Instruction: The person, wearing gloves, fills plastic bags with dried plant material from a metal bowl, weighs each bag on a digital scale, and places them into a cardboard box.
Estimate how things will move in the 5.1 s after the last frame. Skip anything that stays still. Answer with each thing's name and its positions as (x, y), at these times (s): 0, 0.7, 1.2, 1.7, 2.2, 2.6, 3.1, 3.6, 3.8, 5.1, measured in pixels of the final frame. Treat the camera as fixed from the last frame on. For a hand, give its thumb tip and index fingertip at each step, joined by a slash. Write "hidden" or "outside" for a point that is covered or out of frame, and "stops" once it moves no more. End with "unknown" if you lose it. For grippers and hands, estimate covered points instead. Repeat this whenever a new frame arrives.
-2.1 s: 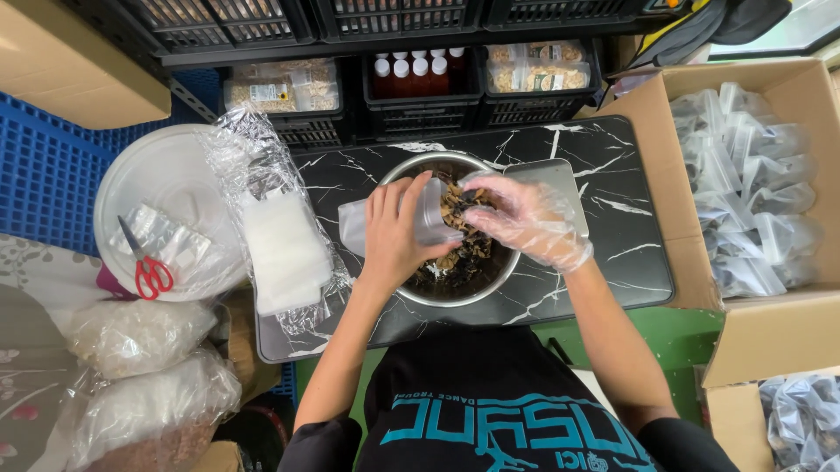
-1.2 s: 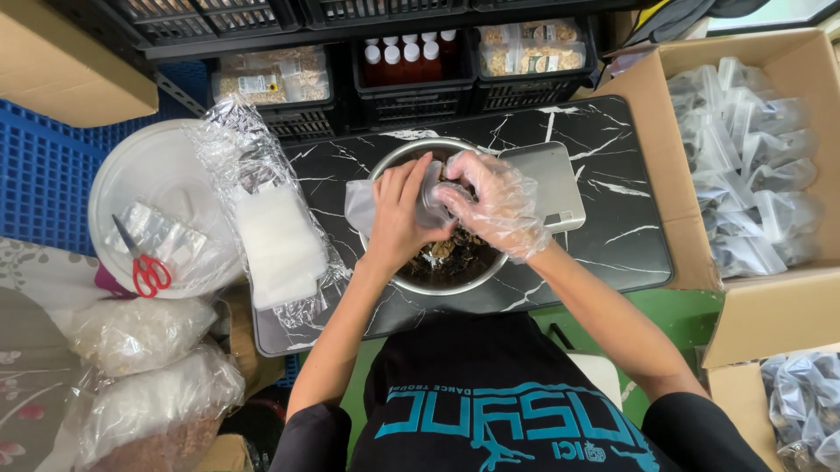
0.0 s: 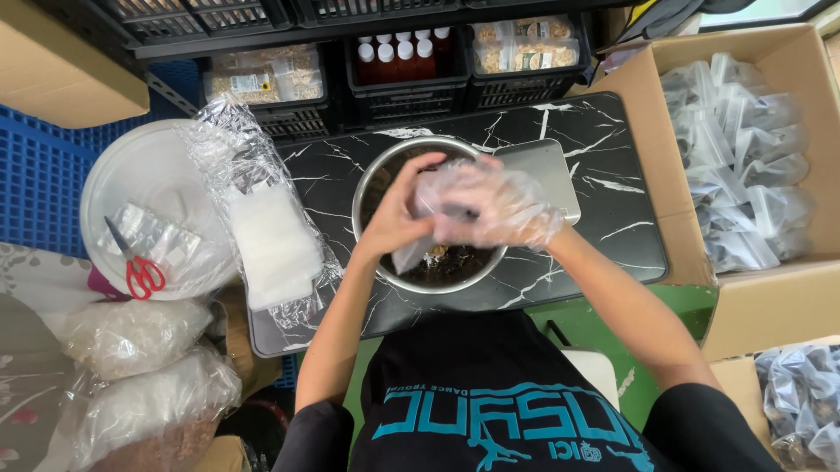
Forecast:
translucent plastic zip bag: (425, 216) (383, 212) (398, 232) (407, 234) (419, 246) (409, 233) (395, 149) (407, 144) (411, 142) (423, 138)
left hand: (443, 223)/(438, 150) (318, 165)/(385, 136) (370, 169)/(426, 166) (414, 159)/(444, 169) (433, 163)/(480, 192) (404, 150)/(470, 174) (355, 150)/(406, 119) (393, 137)/(425, 112) (404, 132)/(429, 109) (440, 145)/(451, 143)
right hand: (440, 231)/(439, 206) (451, 256)/(452, 244) (442, 168)/(442, 156) (437, 190)/(431, 181) (455, 199)/(452, 211) (461, 200)/(456, 209) (439, 169)/(436, 148) (450, 179)/(443, 158) (461, 161)/(452, 156) (438, 146)/(456, 124)

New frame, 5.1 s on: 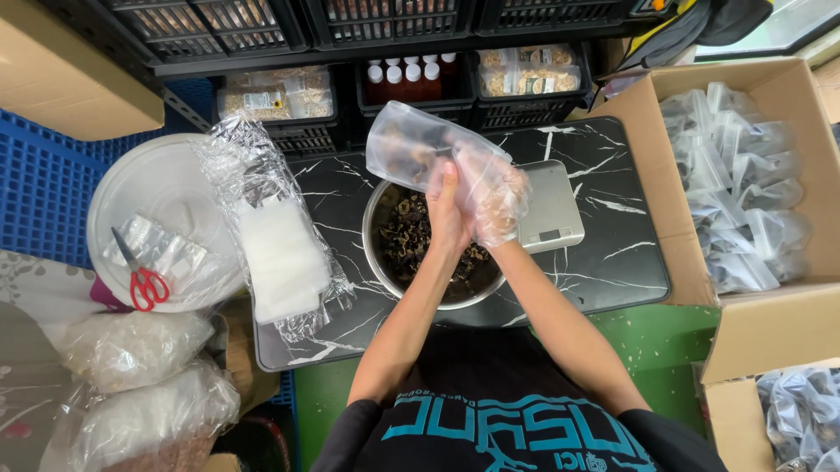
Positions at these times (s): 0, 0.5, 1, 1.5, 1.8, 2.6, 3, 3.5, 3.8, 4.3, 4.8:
translucent plastic zip bag: (433, 155) (433, 154) (435, 142) (429, 148) (401, 152) (376, 165) (362, 163) (397, 169) (417, 174) (426, 176) (437, 184)
left hand: (450, 162)/(461, 160) (468, 167)/(468, 165) (453, 161)/(456, 150) (442, 153)/(472, 131) (399, 145)/(426, 127) (373, 159)/(392, 144) (365, 159)/(384, 139) (432, 180)/(447, 149) (452, 187)/(466, 157) (417, 160)/(400, 146) (437, 178)/(436, 163)
right hand: (449, 163)/(465, 142) (463, 166)/(484, 140) (473, 177)/(492, 151) (465, 171)/(476, 151) (474, 190)/(470, 178) (491, 187)/(474, 176) (492, 190)/(487, 168) (458, 202)/(452, 172) (474, 196)/(448, 153) (486, 226)/(468, 167) (473, 233)/(454, 184)

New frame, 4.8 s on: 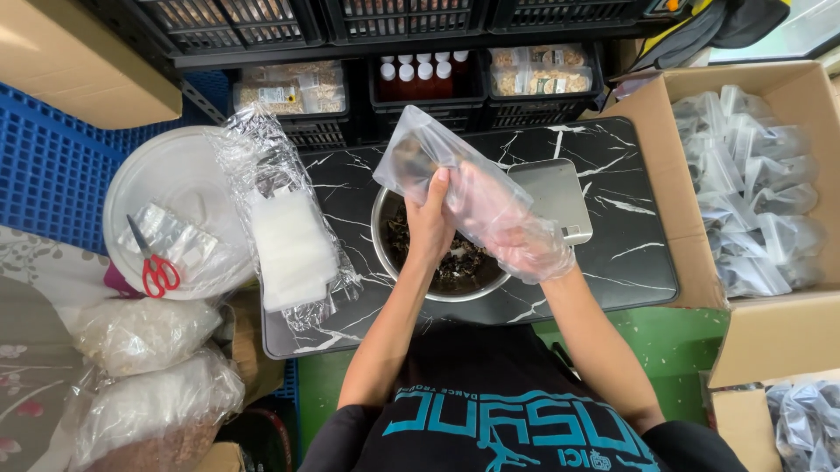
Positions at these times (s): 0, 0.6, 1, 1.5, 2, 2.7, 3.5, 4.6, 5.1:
translucent plastic zip bag: (448, 176) (444, 169) (447, 176) (427, 170) (407, 164) (386, 168) (386, 173) (402, 170) (425, 149)
left hand: (449, 169)/(448, 155) (442, 164)/(436, 155) (445, 172)/(450, 164) (405, 164)/(420, 146) (374, 156)/(422, 136) (386, 159)/(409, 159) (361, 160)/(396, 160) (389, 158)/(424, 158) (387, 170)/(381, 165)
right hand: (482, 226)/(464, 177) (475, 217)/(459, 174) (467, 222)/(454, 166) (456, 213)/(446, 173) (436, 194)/(420, 175) (442, 191)/(425, 186) (442, 218)/(444, 208) (426, 211)/(423, 204) (458, 147)/(440, 134)

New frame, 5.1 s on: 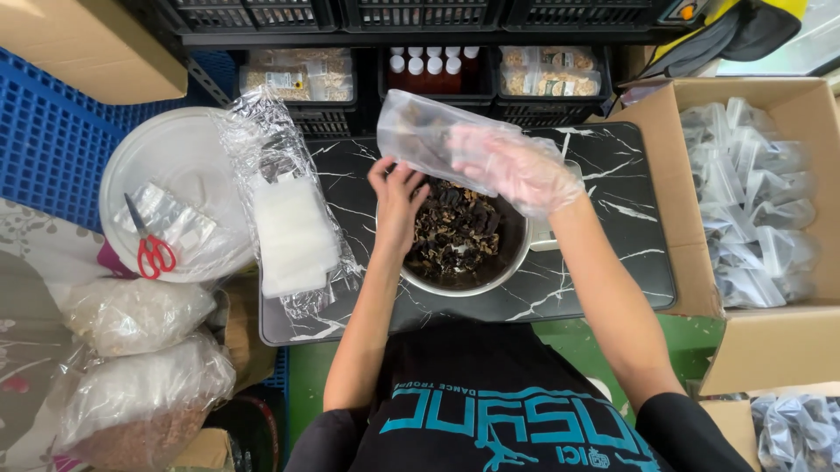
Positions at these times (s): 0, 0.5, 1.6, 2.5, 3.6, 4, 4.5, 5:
translucent plastic zip bag: (440, 142) (438, 158) (494, 149) (416, 196) (417, 210) (423, 215) (433, 218) (438, 205)
left hand: (399, 162)/(392, 156) (383, 140)/(435, 120) (490, 194)/(439, 126) (413, 168)/(426, 159) (465, 233)/(452, 181) (473, 229)/(469, 178) (494, 236)/(504, 190) (496, 222)/(505, 176)
right hand: (474, 141)/(455, 128) (474, 157)/(445, 140) (522, 101)/(489, 122) (460, 250)/(461, 243) (435, 224)/(428, 227) (454, 225)/(441, 217) (488, 236)/(474, 235) (483, 210)/(466, 201)

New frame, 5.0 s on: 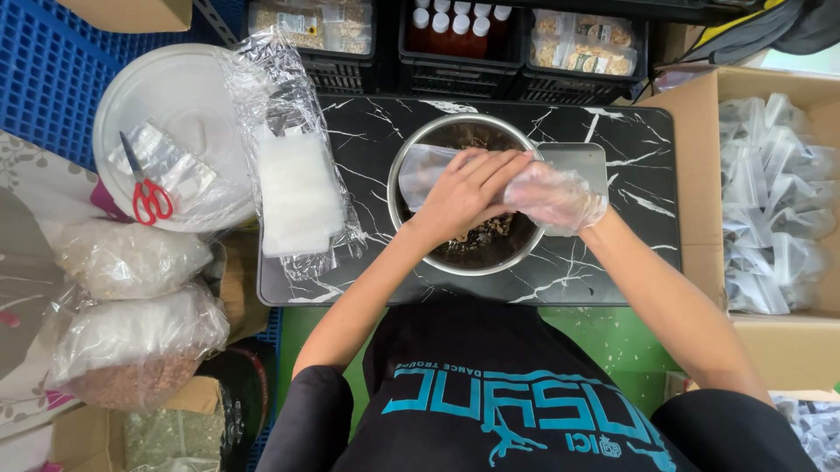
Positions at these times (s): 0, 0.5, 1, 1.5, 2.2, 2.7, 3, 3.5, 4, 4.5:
translucent plastic zip bag: (453, 181) (425, 183) (440, 188) (464, 187) (406, 191) (397, 188) (416, 206) (446, 187) (405, 183) (399, 193)
left hand: (511, 205)/(529, 157) (409, 143)/(438, 105) (463, 241)/(440, 117) (484, 239)/(462, 121) (390, 203)/(422, 142) (386, 193)/(407, 146) (378, 190)/(439, 150) (451, 238)/(454, 150) (398, 202)/(412, 138) (386, 233)/(408, 145)
right hand: (500, 192)/(482, 180) (480, 190)/(476, 181) (484, 224)/(482, 223) (523, 180)/(506, 159) (468, 174)/(458, 153) (465, 210)/(463, 198) (477, 241)/(474, 217) (474, 181)/(463, 134) (457, 211)/(456, 203) (493, 246)/(478, 231)

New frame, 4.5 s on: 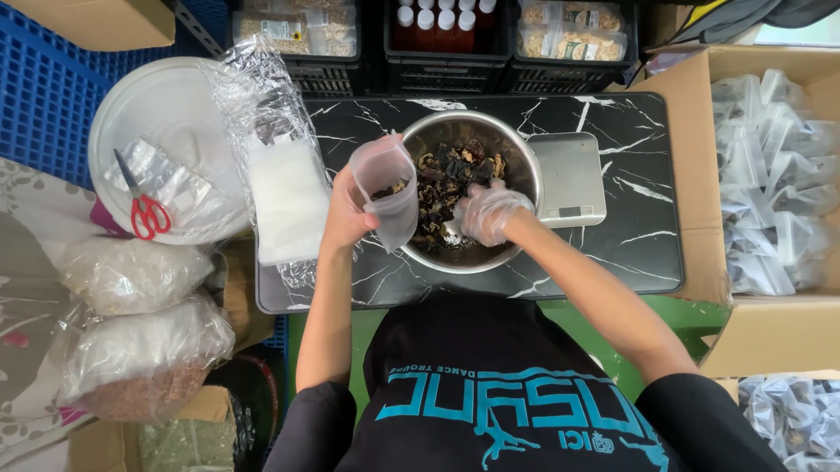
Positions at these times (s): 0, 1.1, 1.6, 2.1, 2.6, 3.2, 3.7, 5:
translucent plastic zip bag: (386, 190) (431, 201) (444, 162) (573, 141) (613, 160) (601, 164) stops
left hand: (373, 231)/(393, 142) (439, 258)/(442, 161) (481, 198)/(433, 126) (580, 163)/(571, 125) (634, 179)/(629, 134) (609, 168)/(596, 112) (746, 266)/(733, 266) (563, 278)/(561, 276)
right hand: (490, 238)/(475, 225) (477, 196)/(482, 160) (456, 201)/(450, 170) (607, 173)/(638, 88) (614, 168)/(622, 146) (664, 165)/(657, 137) (667, 152)/(661, 131) (502, 193)/(493, 192)

